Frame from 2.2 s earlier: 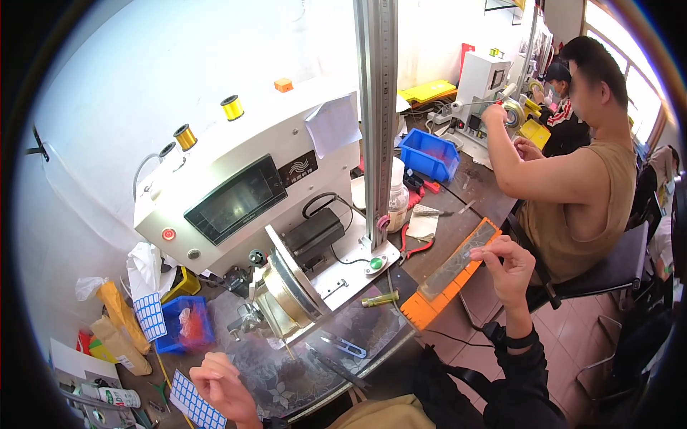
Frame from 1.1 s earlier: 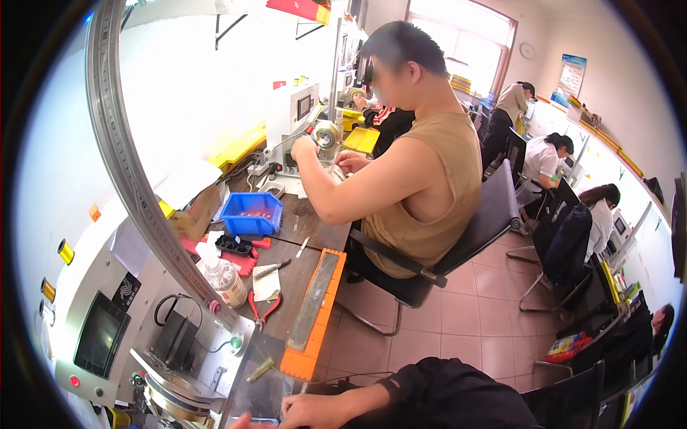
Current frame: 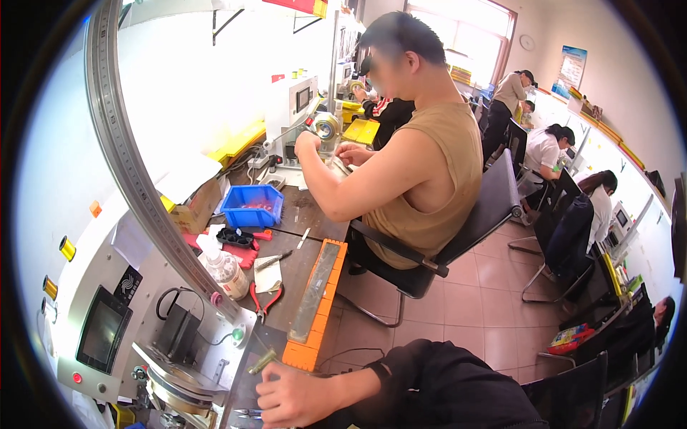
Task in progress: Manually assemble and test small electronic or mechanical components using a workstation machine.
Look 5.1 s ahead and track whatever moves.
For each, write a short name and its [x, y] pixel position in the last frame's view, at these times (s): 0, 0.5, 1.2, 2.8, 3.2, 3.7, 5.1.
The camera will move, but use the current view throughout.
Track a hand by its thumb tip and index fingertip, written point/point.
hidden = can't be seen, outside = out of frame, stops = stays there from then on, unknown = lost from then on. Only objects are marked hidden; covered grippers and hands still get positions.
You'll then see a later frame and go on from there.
left hand: outside outside outside outside outside outside [185, 424]/[164, 405]
right hand: [269, 428]/[280, 416] [265, 395]/[279, 386] [383, 307]/[384, 298] outside/[226, 426] [224, 411]/[225, 408] [223, 396]/[225, 392] [206, 379]/[197, 378]

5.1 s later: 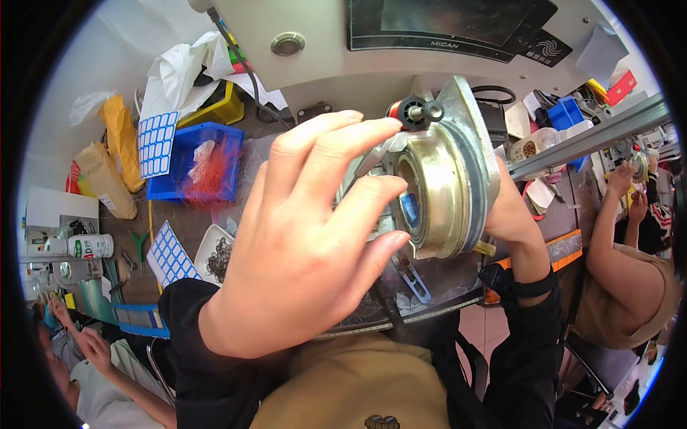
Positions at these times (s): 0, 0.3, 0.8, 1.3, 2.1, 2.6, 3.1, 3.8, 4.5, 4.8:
left hand: [370, 237]/[392, 194] [371, 224]/[388, 198] [352, 211]/[361, 206] [271, 224]/[272, 222] [284, 215]/[287, 212] [262, 222]/[269, 219] [260, 221]/[266, 220] [301, 196]/[323, 180] [309, 239]/[325, 230] [351, 325]/[369, 319]
right hand: [435, 203]/[424, 187] [435, 202]/[425, 185] [435, 192]/[423, 178] [483, 193]/[491, 205] [471, 199]/[470, 195] [563, 171]/[562, 191] [526, 186]/[520, 193] [416, 314]/[448, 310] [360, 312]/[367, 310] [369, 257]/[351, 273]

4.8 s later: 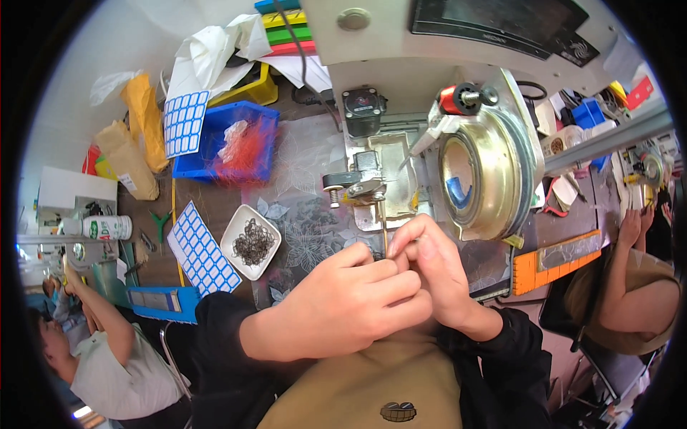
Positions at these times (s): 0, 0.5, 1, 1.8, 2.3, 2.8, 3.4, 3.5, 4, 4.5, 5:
left hand: [390, 309]/[409, 303] [328, 251]/[363, 242] [371, 170]/[398, 164] [361, 261]/[374, 257] [369, 265]/[384, 260] [333, 245]/[344, 245] [328, 235]/[340, 232] [327, 234]/[339, 232] [374, 267]/[386, 263] [374, 274]/[391, 272] [383, 288]/[396, 284]
right hand: [415, 238]/[394, 255] [390, 211]/[395, 234] [396, 169]/[384, 173] [391, 235]/[388, 201] [402, 267]/[384, 233] [360, 255]/[356, 241] [409, 113]/[433, 91] [405, 108]/[423, 82] [474, 109]/[492, 107] [459, 91]/[494, 83] [451, 102]/[474, 90]

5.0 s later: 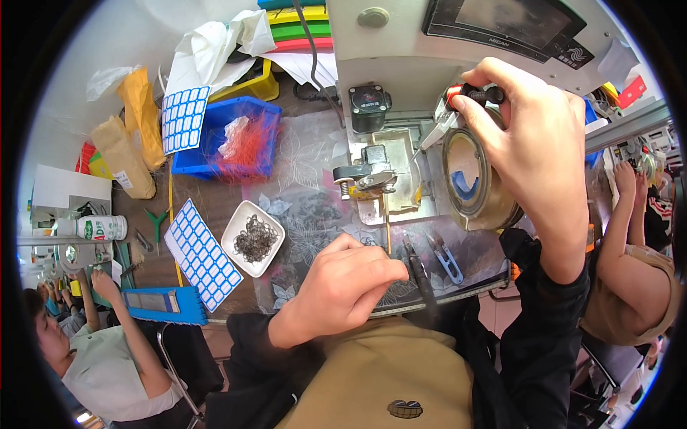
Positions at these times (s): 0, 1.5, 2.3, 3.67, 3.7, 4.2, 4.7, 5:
thin wooden applicator stick: [388, 228] [388, 228] [450, 241] [416, 236] [411, 239] [407, 229] stops
left hand: [388, 280]/[402, 275] [381, 297]/[395, 294] [375, 291]/[395, 285] [381, 291]/[391, 287] [382, 291]/[391, 287] [377, 290]/[388, 284] [383, 289]/[391, 286] [369, 290]/[380, 291]
right hand: [455, 98]/[475, 87] [420, 267]/[384, 237] [461, 327]/[469, 319] [423, 305]/[434, 305] [415, 295]/[425, 296] [397, 272]/[397, 249] [467, 279]/[465, 274] [479, 261]/[479, 256]

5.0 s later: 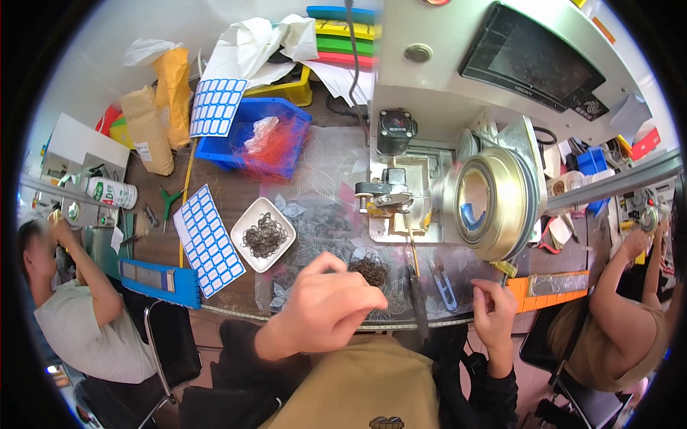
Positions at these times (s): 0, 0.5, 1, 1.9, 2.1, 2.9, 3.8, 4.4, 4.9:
left hand: [370, 301]/[381, 303] [311, 188]/[320, 186] [329, 225]/[340, 217] [314, 248]/[330, 216] [310, 247]/[326, 215] [313, 250]/[330, 220] [292, 222]/[310, 188] [351, 201]/[369, 168] [349, 189]/[372, 183]
right hand: [474, 291]/[474, 286] [470, 279]/[470, 277] [464, 278]/[464, 275] [453, 272]/[458, 275] [452, 272]/[457, 274] [452, 274]/[457, 275] [453, 276]/[459, 277] [465, 273]/[470, 267] [436, 282]/[450, 273]

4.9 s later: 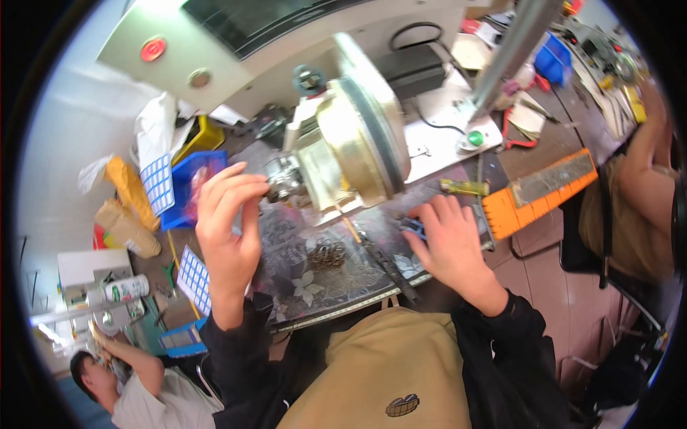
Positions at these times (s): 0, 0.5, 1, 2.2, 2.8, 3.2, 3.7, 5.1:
blue thread snips: [413, 226] [392, 249] [337, 236] hidden [418, 238] [422, 229] [427, 217] [427, 217]
left hand: [254, 200]/[262, 186] [260, 200]/[267, 182] [290, 219]/[295, 210] [223, 205]/[219, 179] [182, 194]/[171, 173] [250, 206]/[239, 173] [271, 193]/[254, 181] [268, 208]/[267, 198]
right hand: [408, 237]/[418, 223] [415, 245]/[410, 238] [346, 240]/[337, 251] [317, 254]/[313, 274] [397, 242]/[402, 230] [402, 219]/[407, 196] [312, 271]/[314, 261] [282, 183]/[284, 180]

